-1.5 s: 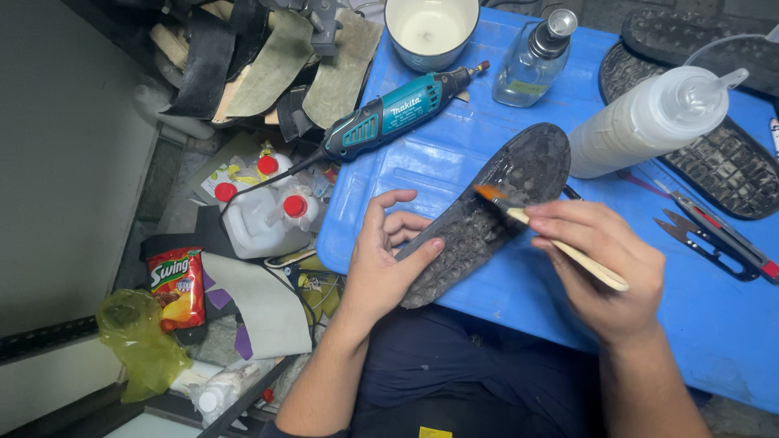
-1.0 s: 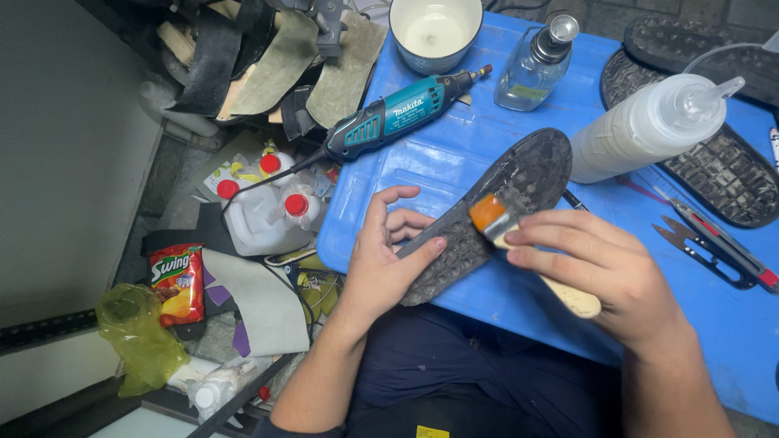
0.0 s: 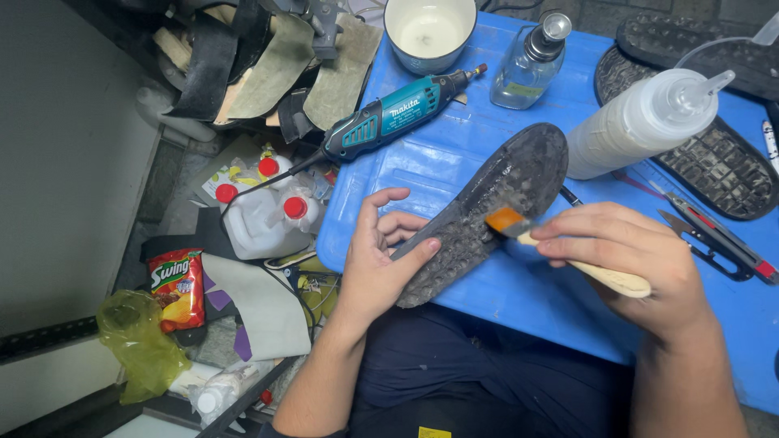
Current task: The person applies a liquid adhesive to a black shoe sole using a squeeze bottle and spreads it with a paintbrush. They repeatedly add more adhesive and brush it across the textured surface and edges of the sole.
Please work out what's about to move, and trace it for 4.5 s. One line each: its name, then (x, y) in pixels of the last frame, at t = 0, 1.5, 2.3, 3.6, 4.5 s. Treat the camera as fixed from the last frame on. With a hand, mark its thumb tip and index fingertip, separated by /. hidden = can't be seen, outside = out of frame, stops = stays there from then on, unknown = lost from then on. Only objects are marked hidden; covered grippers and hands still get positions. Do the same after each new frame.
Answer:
black studded shoe sole: (484, 213) outside outside (771, 150) (771, 150)
black studded shoe sole: (708, 50) (708, 50) (708, 50) outside (440, 181)
wooden-handled paintbrush: (565, 253) outside outside hidden (589, 193)
translucent white squeeze bottle: (639, 125) (639, 125) (639, 125) (639, 125) (649, 113)
left hand: (436, 245)/(407, 193) outside outside outside (461, 237)/(406, 157)
right hand: (549, 261)/(544, 239) outside outside (773, 250)/(756, 217) (697, 139)/(612, 108)

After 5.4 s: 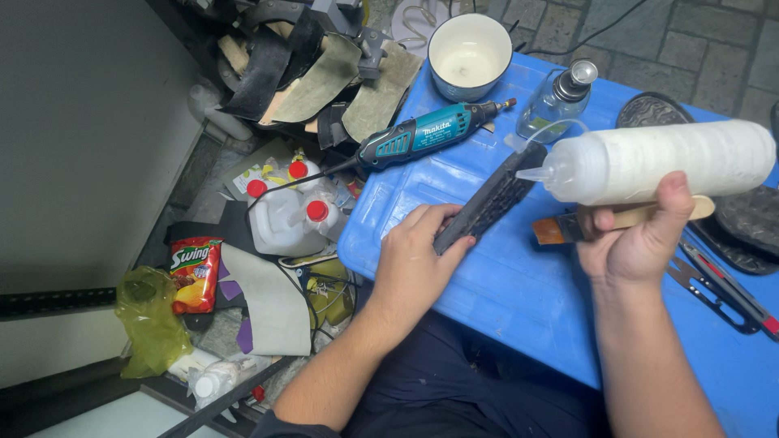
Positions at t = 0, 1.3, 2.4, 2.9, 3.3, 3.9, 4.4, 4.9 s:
wooden-handled paintbrush: (621, 219) (599, 235) (599, 238) (616, 233) (619, 229) (630, 232) (588, 222) (577, 273)
translucent white squeeze bottle: (657, 164) (618, 180) (624, 182) (652, 179) (658, 178) (676, 180) (635, 162) (639, 166)
right hand: (683, 184)/(620, 171) (607, 200)/(605, 181) (612, 203)/(609, 182) (638, 194)/(626, 176) (644, 190)/(629, 176) (699, 185)/(649, 174) (670, 173)/(605, 155) (643, 239)/(595, 236)

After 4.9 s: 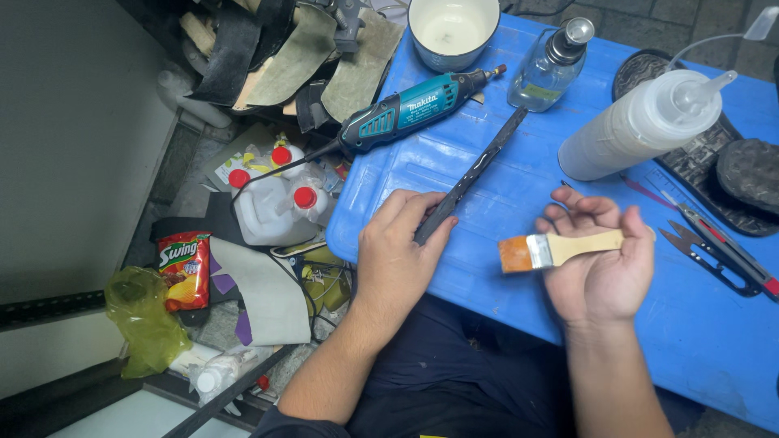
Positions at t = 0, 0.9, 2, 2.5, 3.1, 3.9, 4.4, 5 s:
black studded shoe sole: (467, 181) (475, 189) (482, 186) (484, 187) (486, 187) (489, 181) stops
wooden-handled paintbrush: (575, 246) (548, 225) (549, 232) (556, 228) (576, 219) (576, 211) (582, 207) (586, 201)
left hand: (453, 221)/(442, 196) (463, 225)/(452, 199) (467, 228)/(457, 203) stops
right hand: (643, 206)/(593, 206) (561, 229)/(562, 221) (560, 233)/(562, 227) (568, 228)/(570, 220) (588, 214)/(585, 210) (593, 210)/(591, 201) (600, 202)/(598, 196) (603, 197)/(600, 192)

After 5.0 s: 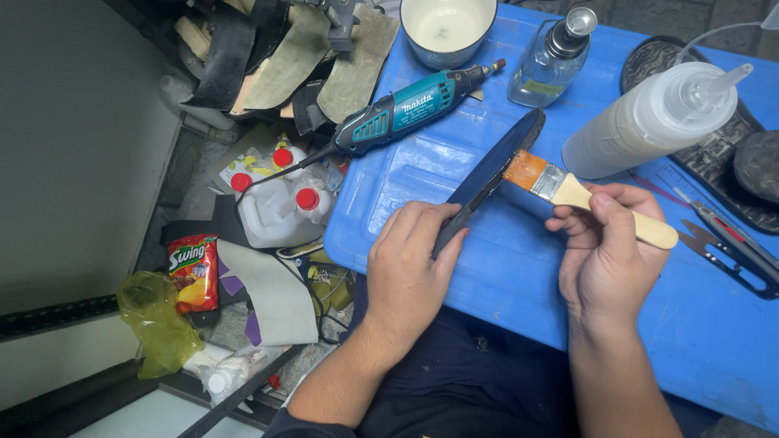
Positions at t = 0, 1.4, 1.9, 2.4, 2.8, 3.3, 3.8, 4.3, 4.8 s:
wooden-handled paintbrush: (589, 201) (563, 225) (562, 227) (552, 237) (547, 242) (560, 231) (566, 217) (554, 230) (566, 232)
right hand: (607, 197)/(604, 192) (580, 224)/(584, 217) (578, 224)/(582, 218) (563, 235)/(570, 228) (557, 239)/(565, 232) (577, 231)/(581, 224) (581, 218)/(586, 210) (564, 230)/(569, 221) (573, 230)/(580, 225)

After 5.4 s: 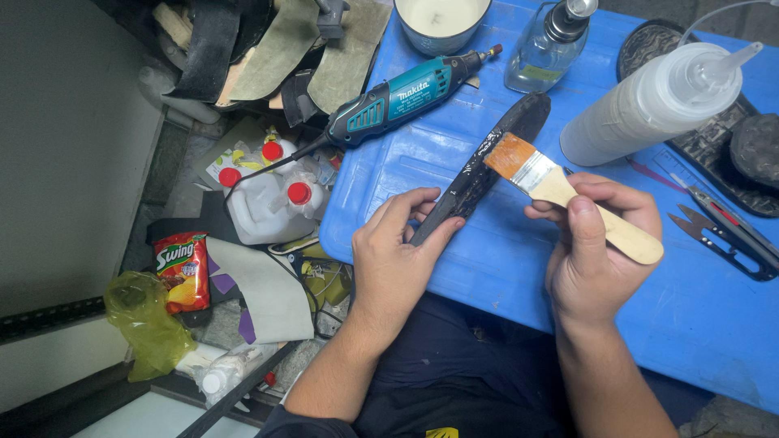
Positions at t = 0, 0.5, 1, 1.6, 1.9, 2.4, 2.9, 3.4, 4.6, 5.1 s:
black studded shoe sole: (475, 178) (473, 179) (471, 176) (467, 176) (467, 174) (473, 179) (476, 202) (474, 196) (477, 199) (485, 201)
wooden-handled paintbrush: (572, 200) (570, 203) (558, 212) (537, 225) (549, 229) (557, 235) (533, 217) (513, 248) (526, 231) (520, 237)
left hand: (461, 223)/(436, 189) (462, 225)/(435, 192) (460, 221)/(433, 187) (456, 222)/(428, 189) (456, 219)/(429, 188) (452, 217)/(416, 178) (451, 228)/(407, 189) (452, 225)/(404, 193) (457, 226)/(414, 200) (461, 230)/(418, 202)
right hand: (587, 201)/(590, 195) (579, 199)/(582, 197) (564, 208)/(570, 205) (543, 222)/(547, 221) (555, 228)/(560, 225) (560, 234)/(567, 229) (538, 213)/(545, 213) (510, 241)/(520, 235) (518, 226)/(528, 217) (512, 240)/(522, 229)

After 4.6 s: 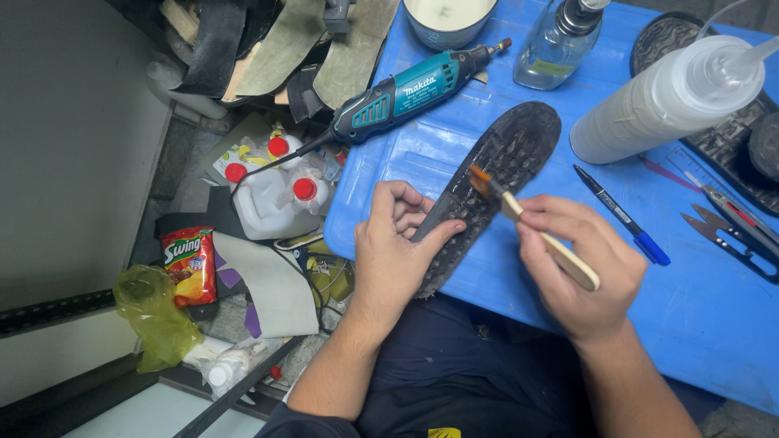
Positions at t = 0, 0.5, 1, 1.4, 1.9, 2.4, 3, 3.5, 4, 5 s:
black studded shoe sole: (482, 195) (489, 197) (461, 170) (452, 175) (497, 204) (500, 208) (502, 205) (504, 204) (494, 205) (471, 187)
wooden-handled paintbrush: (532, 227) (526, 234) (606, 227) (605, 159) (681, 199) (677, 203) (662, 214) (636, 239) (649, 211) (561, 220)
translucent white squeeze bottle: (666, 100) (666, 100) (666, 100) (657, 86) (697, 127) (693, 131) (676, 142) (657, 166) (690, 144) (661, 91)
left hand: (461, 223)/(417, 196) (465, 226)/(422, 198) (413, 210)/(381, 195) (398, 209)/(372, 197) (446, 219)/(426, 192) (451, 223)/(432, 200) (455, 220)/(434, 199) (458, 218)/(435, 198) (446, 221)/(424, 202) (426, 203)/(403, 189)
right hand: (523, 223)/(534, 214) (518, 237)/(528, 226) (698, 157)/(633, 167) (697, 106)/(633, 82) (718, 157)/(680, 151) (682, 149)/(676, 143) (655, 165)/(664, 154) (625, 190)/(637, 175) (714, 156)/(671, 145) (639, 170)/(565, 173)

